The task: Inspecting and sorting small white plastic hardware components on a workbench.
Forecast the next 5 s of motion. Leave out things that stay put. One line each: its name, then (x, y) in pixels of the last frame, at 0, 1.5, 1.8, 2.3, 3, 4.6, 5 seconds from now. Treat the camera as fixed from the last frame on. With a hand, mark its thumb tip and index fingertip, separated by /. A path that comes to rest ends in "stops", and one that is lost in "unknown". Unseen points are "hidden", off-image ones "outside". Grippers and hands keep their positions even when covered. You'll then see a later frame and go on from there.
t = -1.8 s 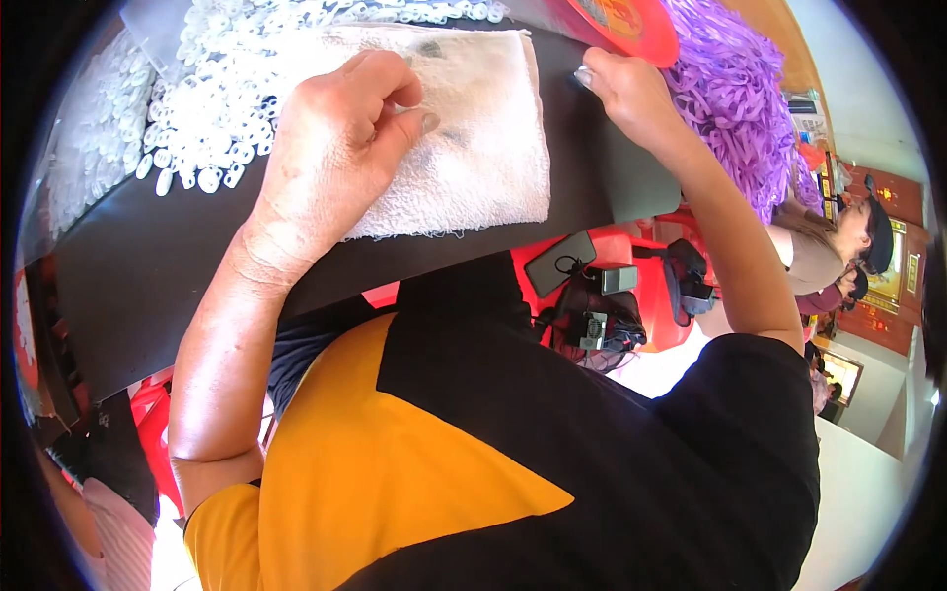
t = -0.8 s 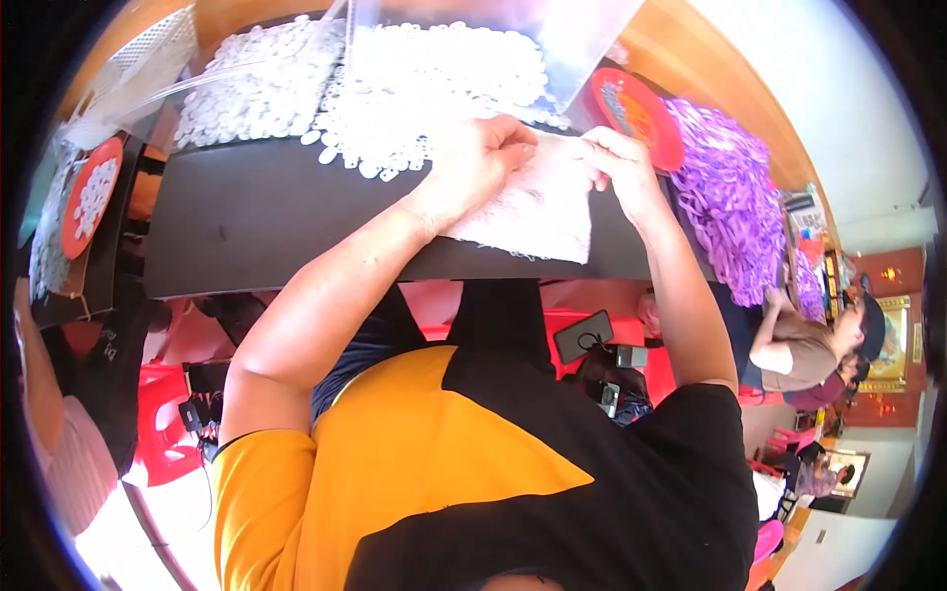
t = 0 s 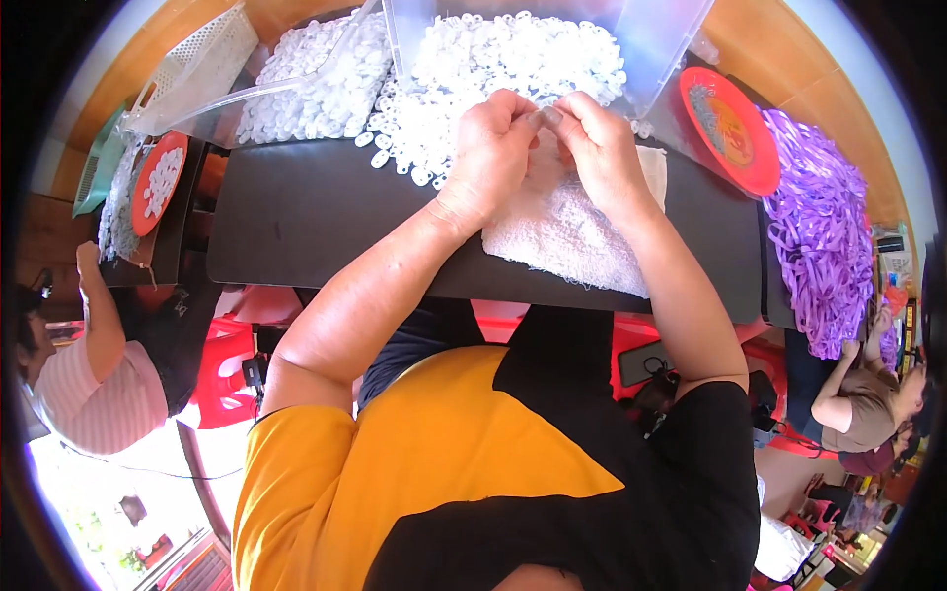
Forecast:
white oval plastic cord-lock shell: (546, 112) (581, 116) (580, 114) (579, 116) (571, 121) (554, 119) (580, 116)
left hand: (537, 117)/(537, 122) (550, 121)/(551, 133) (549, 122)/(549, 133) (550, 123)/(553, 129) (556, 123)/(556, 129) (550, 123)/(548, 131) (561, 129)/(559, 133)
right hand: (551, 113)/(552, 118) (583, 109)/(580, 124) (583, 110)/(580, 124) (587, 109)/(584, 127) (578, 115)/(574, 129) (562, 118)/(557, 128) (591, 110)/(587, 123)

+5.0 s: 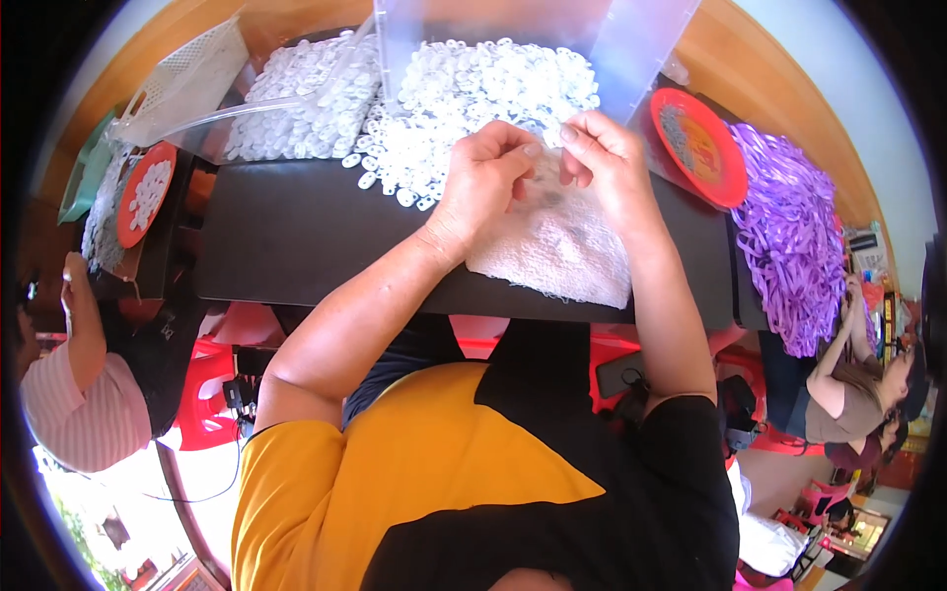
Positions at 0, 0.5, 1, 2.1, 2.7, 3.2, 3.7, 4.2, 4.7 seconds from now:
white oval plastic cord-lock shell: (553, 136) (650, 197) (648, 198) (645, 181) (573, 195) (579, 203) (540, 129) hidden hidden
left hand: (535, 149)/(533, 153) (543, 164)/(543, 169) (543, 172)/(544, 180) (552, 178)/(557, 175) (572, 208)/(575, 188) (580, 221)/(579, 197) (536, 146)/(528, 118) (339, 34)/(331, 18) (548, 165)/(545, 156)
right hand: (564, 130)/(559, 142) (655, 199)/(662, 196) (655, 202)/(661, 201) (645, 178)/(648, 192) (583, 190)/(578, 204) (591, 198)/(578, 207) (604, 190)/(592, 202) (608, 196)/(596, 205) (601, 198)/(590, 206)

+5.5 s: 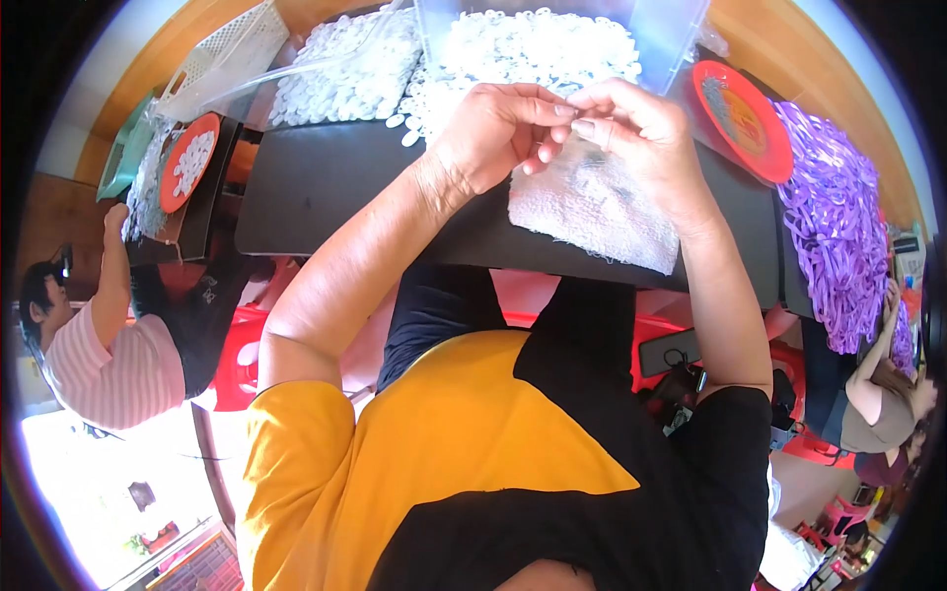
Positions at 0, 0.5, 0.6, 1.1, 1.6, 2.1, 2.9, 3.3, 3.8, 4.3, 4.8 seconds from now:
small white plastic insert: hidden hidden hidden (473, 163) (468, 158) (463, 153) (534, 116) (571, 100) (580, 86) (570, 91) (568, 91)
left hand: (566, 107)/(570, 120) (491, 133)/(484, 126) (488, 148)/(483, 135) (470, 168)/(468, 154) (462, 160)/(463, 151) (456, 157)/(458, 145) (513, 135)/(505, 127) (571, 114)/(570, 92) (577, 98)/(573, 96) (563, 93)/(566, 92) (557, 90)/(561, 88)
right hand: (586, 120)/(581, 113) (555, 109)/(561, 111) (558, 109)/(563, 111) (561, 124)/(569, 122) (560, 128)/(565, 124) (560, 126)/(565, 121) (561, 115)/(567, 113) (583, 93)/(587, 91) (590, 87)/(595, 86) (580, 93)/(584, 89) (582, 99)/(585, 95)

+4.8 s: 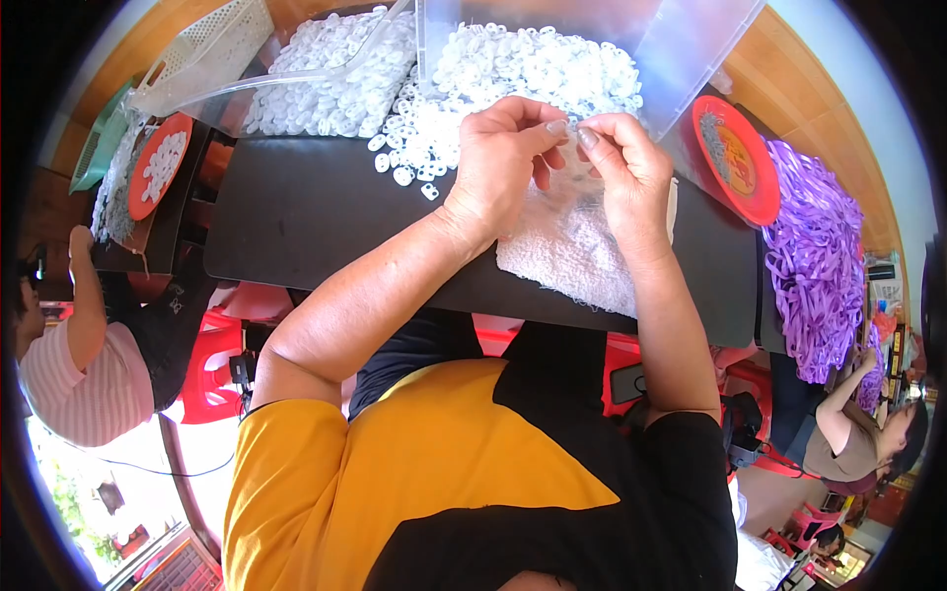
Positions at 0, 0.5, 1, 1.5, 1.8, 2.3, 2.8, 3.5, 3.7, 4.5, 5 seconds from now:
small white plastic insert: (571, 127) (572, 130) (570, 134) (567, 128) (566, 132) (566, 134) (569, 138) (570, 135) (571, 136) (572, 147) (571, 146)
left hand: (560, 125)/(564, 123) (563, 132)/(564, 130) (561, 137)/(561, 135) (562, 133)/(562, 128) (563, 138)/(563, 132) (564, 139)/(562, 134) (563, 143)/(560, 145) (564, 137)/(559, 142) (566, 140)/(561, 144) (566, 144)/(568, 150) (562, 144)/(565, 151)
right hand: (584, 137)/(588, 133) (588, 138)/(589, 134) (585, 146)/(583, 138) (583, 139)/(586, 134) (589, 142)/(587, 132) (581, 137)/(577, 136) (582, 135)/(579, 137) (579, 139)/(577, 141) (582, 136)/(578, 140) (580, 142)/(584, 166) (573, 140)/(582, 169)

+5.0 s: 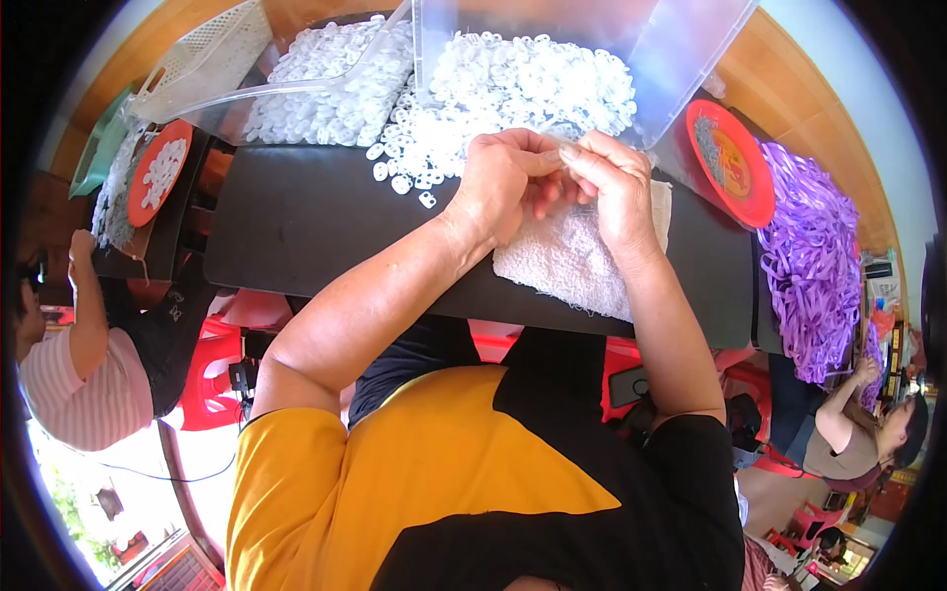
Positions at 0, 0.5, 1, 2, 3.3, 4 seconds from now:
right hand: (568, 148)/(577, 176) (585, 126)/(585, 157) (577, 148)/(579, 145) (574, 144)/(574, 152) (572, 141)/(569, 138) (569, 146)/(569, 150)

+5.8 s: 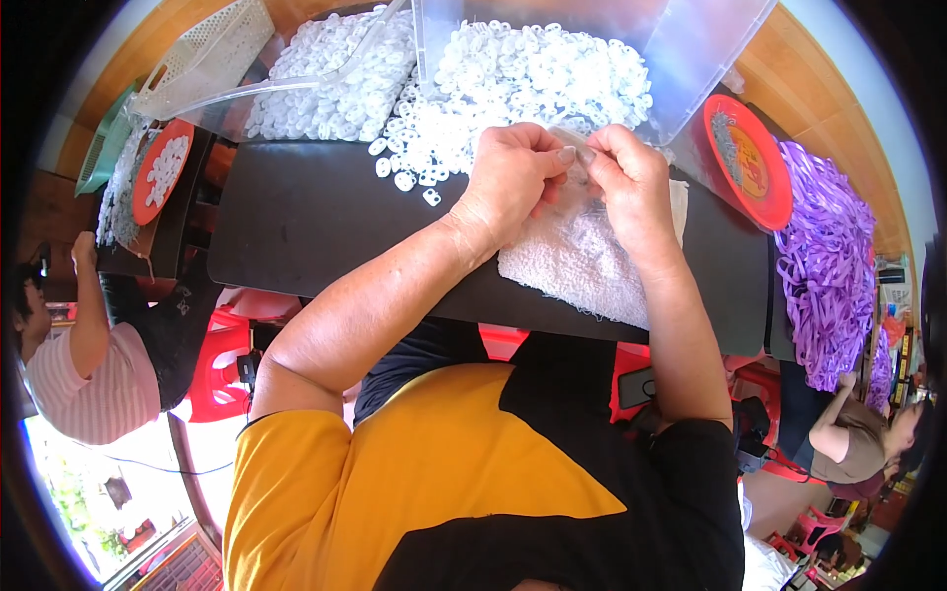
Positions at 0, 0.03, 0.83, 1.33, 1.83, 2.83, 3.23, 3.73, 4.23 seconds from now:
white oval plastic cord-lock shell: hidden hidden hidden (532, 91) (678, 200) (653, 190) (611, 138) (603, 144) (606, 147)
left hand: (571, 157)/(565, 165) (570, 157)/(565, 165) (589, 169)/(581, 172) (593, 178)/(585, 175) (591, 165)/(582, 170) (589, 165)/(582, 173) (585, 152)/(581, 160) stops
right hand: (588, 150)/(588, 154) (587, 150)/(586, 154) (591, 134)/(587, 131) (537, 98)/(540, 89) (682, 192)/(680, 187) (658, 200)/(661, 194) (618, 133)/(614, 134) (614, 141)/(605, 144) (615, 144)/(607, 147)

